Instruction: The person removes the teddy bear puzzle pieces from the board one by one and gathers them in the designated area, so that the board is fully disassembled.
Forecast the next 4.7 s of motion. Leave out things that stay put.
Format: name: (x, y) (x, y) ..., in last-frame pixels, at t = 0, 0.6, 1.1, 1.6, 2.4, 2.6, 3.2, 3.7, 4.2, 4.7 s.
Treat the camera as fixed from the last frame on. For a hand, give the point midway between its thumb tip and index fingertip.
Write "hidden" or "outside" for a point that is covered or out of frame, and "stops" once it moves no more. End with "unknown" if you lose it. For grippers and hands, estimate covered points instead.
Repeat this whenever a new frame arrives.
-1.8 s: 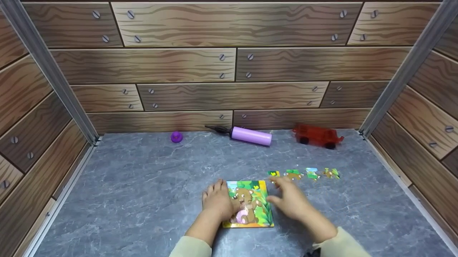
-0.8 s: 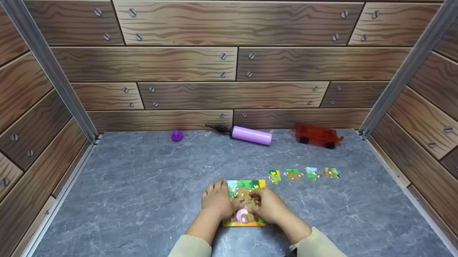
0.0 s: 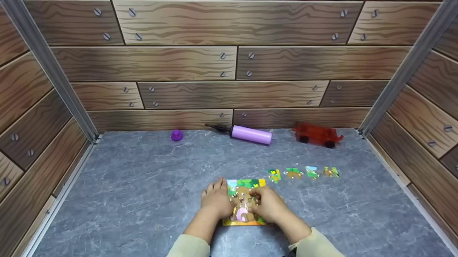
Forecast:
brown bear chest puzzle piece: (245, 202) (245, 200) (245, 199) (248, 197) (271, 192) (275, 193) (279, 196) stops
right hand: (255, 203) (257, 202) (256, 201) (260, 198) (280, 193) (284, 194) (289, 197) stops

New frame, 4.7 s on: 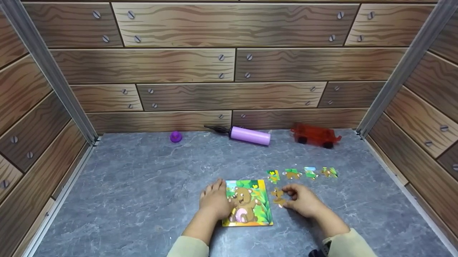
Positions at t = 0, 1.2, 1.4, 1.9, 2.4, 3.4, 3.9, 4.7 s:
bear paw and face puzzle piece: (233, 200) (233, 200) (233, 200) (234, 201) (234, 201) (235, 201) (248, 195) (280, 191)
right hand: (287, 198) (244, 210) (244, 210) (244, 210) (247, 207) (249, 201) (261, 195) (293, 190)

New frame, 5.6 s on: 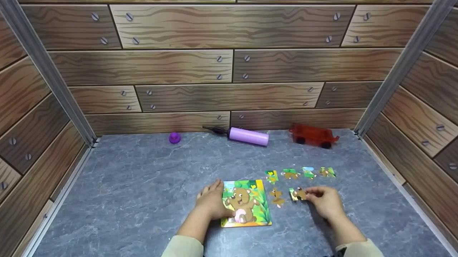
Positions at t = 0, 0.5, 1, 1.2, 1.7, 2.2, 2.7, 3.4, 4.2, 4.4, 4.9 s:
right hand: (311, 195) (310, 196) (310, 196) (310, 196) (292, 198) (268, 214) (267, 217) (267, 217) (268, 217) stops

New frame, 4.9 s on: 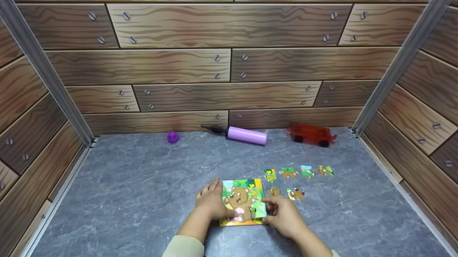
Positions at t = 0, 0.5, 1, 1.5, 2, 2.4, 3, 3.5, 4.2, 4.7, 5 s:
green leaf puzzle piece: (259, 209) (272, 202) (300, 190) (314, 191) stops
right hand: (267, 212) (280, 204) (308, 193) (321, 193) (323, 194) (323, 194) (322, 194) (284, 199) (253, 216) stops

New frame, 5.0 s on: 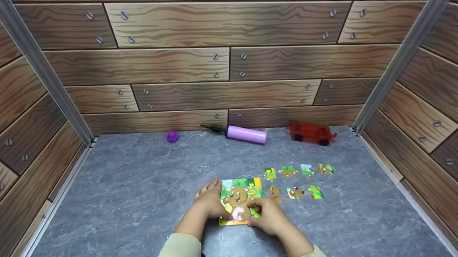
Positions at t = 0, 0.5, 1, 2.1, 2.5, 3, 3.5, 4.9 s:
pink and brown bear belly puzzle piece: (243, 214) (242, 214) (242, 212) (261, 203) (278, 195) (306, 185) (327, 182) (337, 190)
right hand: (253, 215) (253, 215) (253, 216) (271, 205) (286, 197) (314, 185) (334, 183) (345, 191)

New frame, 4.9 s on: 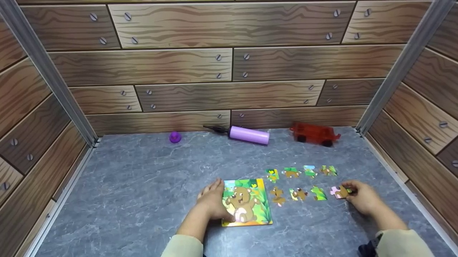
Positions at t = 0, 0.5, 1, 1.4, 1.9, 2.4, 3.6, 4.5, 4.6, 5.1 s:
yellow bear foot puzzle piece: hidden hidden hidden (233, 214) (233, 214) (233, 215) (232, 213) (241, 210) (244, 210) (270, 209)
right hand: (349, 192) (342, 186) (299, 186) (260, 204) (243, 218) (243, 218) (243, 216) (249, 212) (253, 212) (280, 213)

